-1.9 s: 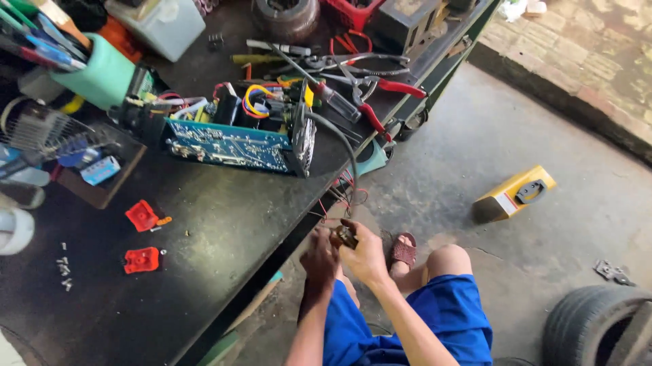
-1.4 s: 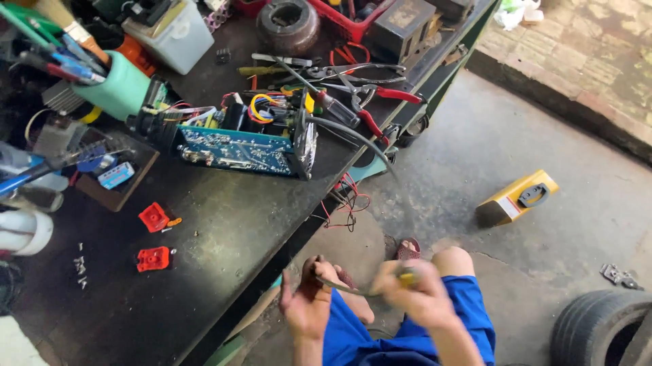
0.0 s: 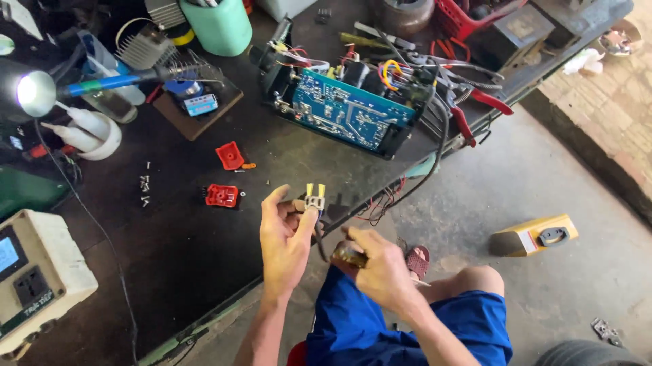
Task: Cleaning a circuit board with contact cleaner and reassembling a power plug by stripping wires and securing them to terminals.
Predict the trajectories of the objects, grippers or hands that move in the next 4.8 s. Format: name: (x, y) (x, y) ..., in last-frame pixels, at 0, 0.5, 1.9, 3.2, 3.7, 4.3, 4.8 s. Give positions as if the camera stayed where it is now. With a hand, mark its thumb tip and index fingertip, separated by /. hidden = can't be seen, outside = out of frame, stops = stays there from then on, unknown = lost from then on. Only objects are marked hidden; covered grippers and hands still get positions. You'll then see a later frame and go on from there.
yellow-handled screwdriver: (349, 255) (424, 181) (384, 184) (374, 186) (373, 196) (291, 151) (268, 156)
dark power cord: (416, 186) (403, 170) hidden hidden hidden (438, 99) hidden
left hand: (311, 210)/(293, 190) (301, 206)/(297, 198) (313, 204)/(296, 200) (314, 202)/(299, 198) stops
right hand: (349, 255)/(346, 229) (421, 196)/(445, 164) (353, 189)/(360, 172) (353, 196)/(352, 176) (361, 207)/(353, 182) (277, 157)/(270, 140) (239, 178)/(269, 143)

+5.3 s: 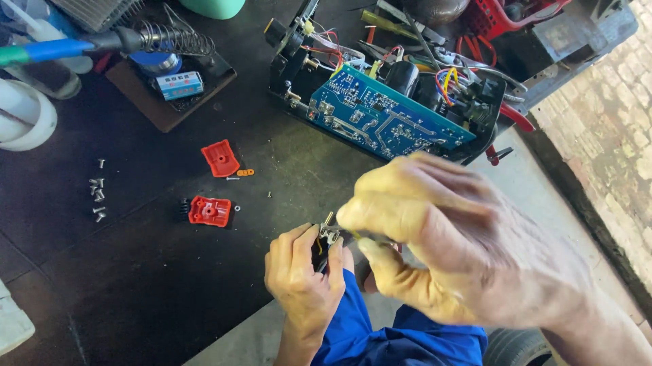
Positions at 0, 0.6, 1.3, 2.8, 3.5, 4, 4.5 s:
yellow-handled screwdriver: (362, 233) (394, 228) (395, 224) (365, 232) (399, 242) (378, 236) (400, 227)
left hand: (336, 236)/(319, 230) (336, 237)/(319, 230) (335, 237)/(317, 228) (324, 251)/(318, 229) (334, 237)/(318, 229) stops
right hand: (354, 234)/(351, 220) (361, 242)/(381, 197) (375, 242)/(400, 193) (325, 271)/(346, 206) (350, 259)/(381, 209) (357, 274)/(369, 221) (373, 242)/(382, 203)

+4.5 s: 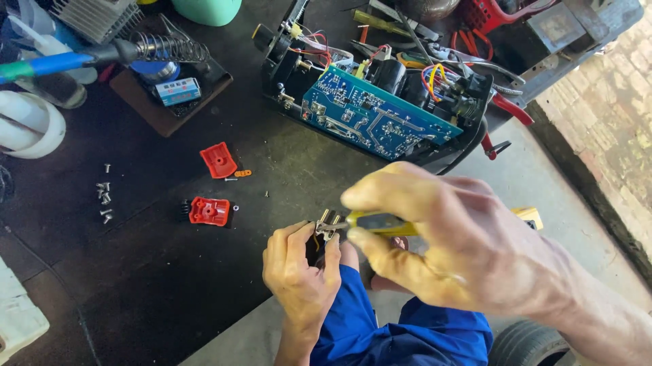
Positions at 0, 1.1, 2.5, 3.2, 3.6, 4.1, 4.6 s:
yellow-handled screwdriver: (375, 222) (369, 254) (367, 197) (333, 169) stops
two-pin plug insert: (327, 225) hidden (314, 227) (317, 221) (303, 221) (305, 218) (309, 212)
dark power cord: (458, 160) (463, 157) (452, 171) (424, 193) (422, 196) stops
left hand: (332, 233)/(314, 227) (325, 239)/(316, 229) (324, 233)/(304, 228) (317, 241)/(303, 220) (297, 250)/(285, 244) (299, 247)/(291, 242) (304, 224)/(305, 231)
right hand: (355, 237)/(357, 199) (336, 231)/(344, 230) (383, 231)/(427, 234) (312, 228)/(306, 207) (302, 212)/(292, 206) (301, 210)/(291, 206) (309, 206)/(302, 201)

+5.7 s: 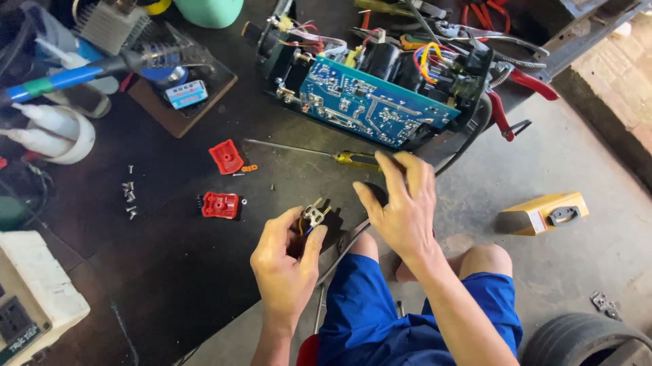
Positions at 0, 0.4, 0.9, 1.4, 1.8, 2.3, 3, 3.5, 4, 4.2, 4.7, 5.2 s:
yellow-handled screwdriver: (341, 157) (347, 168) (402, 252) (405, 255) (407, 260) (417, 256) (420, 253) (419, 241) (419, 246) (416, 245) (421, 243) (412, 237)
two-pin plug insert: (315, 213) (312, 218) (299, 217) stops
dark power cord: (446, 166) (441, 169) (410, 199) (411, 205) stops
left hand: (321, 229)/(305, 211) (315, 227)/(308, 213) (308, 227)/(294, 216) (306, 230)/(291, 218) (306, 231)/(293, 217) (312, 226)/(294, 219) stops
right hand: (358, 182)/(378, 157) (372, 185)/(382, 168) (447, 273)/(458, 260) (446, 275)/(457, 266) (446, 284)/(459, 274) (464, 283)/(446, 272) (441, 283)/(469, 253) (443, 262)/(482, 247) (442, 270)/(483, 257) (437, 270)/(480, 256) (440, 263)/(467, 244) (447, 258)/(464, 254)

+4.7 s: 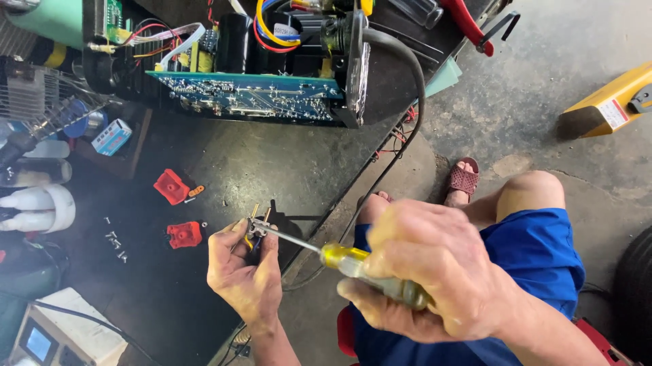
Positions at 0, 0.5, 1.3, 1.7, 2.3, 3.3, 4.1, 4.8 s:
yellow-handled screwdriver: (338, 257) (345, 240) (355, 257) (355, 256) (355, 246) (355, 246) (341, 263) (354, 254)
right hand: (348, 288)/(376, 259) (383, 263)/(400, 255) (369, 295)/(383, 261) (363, 312)/(378, 260) (373, 274)/(402, 233) (368, 242)/(413, 233) (365, 273)/(377, 253) (385, 261)/(395, 240)

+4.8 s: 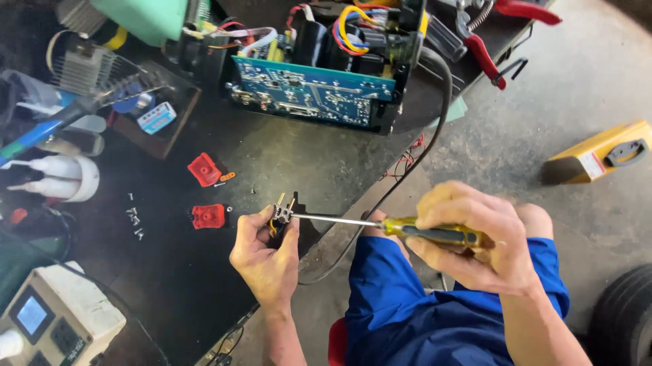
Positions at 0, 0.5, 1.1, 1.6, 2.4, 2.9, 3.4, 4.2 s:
yellow-handled screwdriver: (393, 226) (307, 167) (283, 160) stops
two-pin plug insert: (283, 211) (276, 210) (270, 211) (272, 208) stops
dark power cord: (399, 181) (409, 171) (390, 187) (390, 192) (383, 189) (381, 192) (381, 194) (389, 191)
left hand: (293, 219)/(275, 215) (288, 219)/(267, 206) (278, 229)/(270, 216) (274, 228)/(280, 234) (260, 234)/(274, 244) (264, 236)/(278, 239) (267, 237)/(282, 242) (279, 251)/(289, 247)
right hand: (413, 241)/(425, 222) (316, 182)/(322, 181) (264, 209)/(267, 196) (259, 199)/(268, 205) (269, 210)/(274, 183) (278, 232)/(275, 227) (277, 231)/(272, 219) (279, 215)/(280, 220)

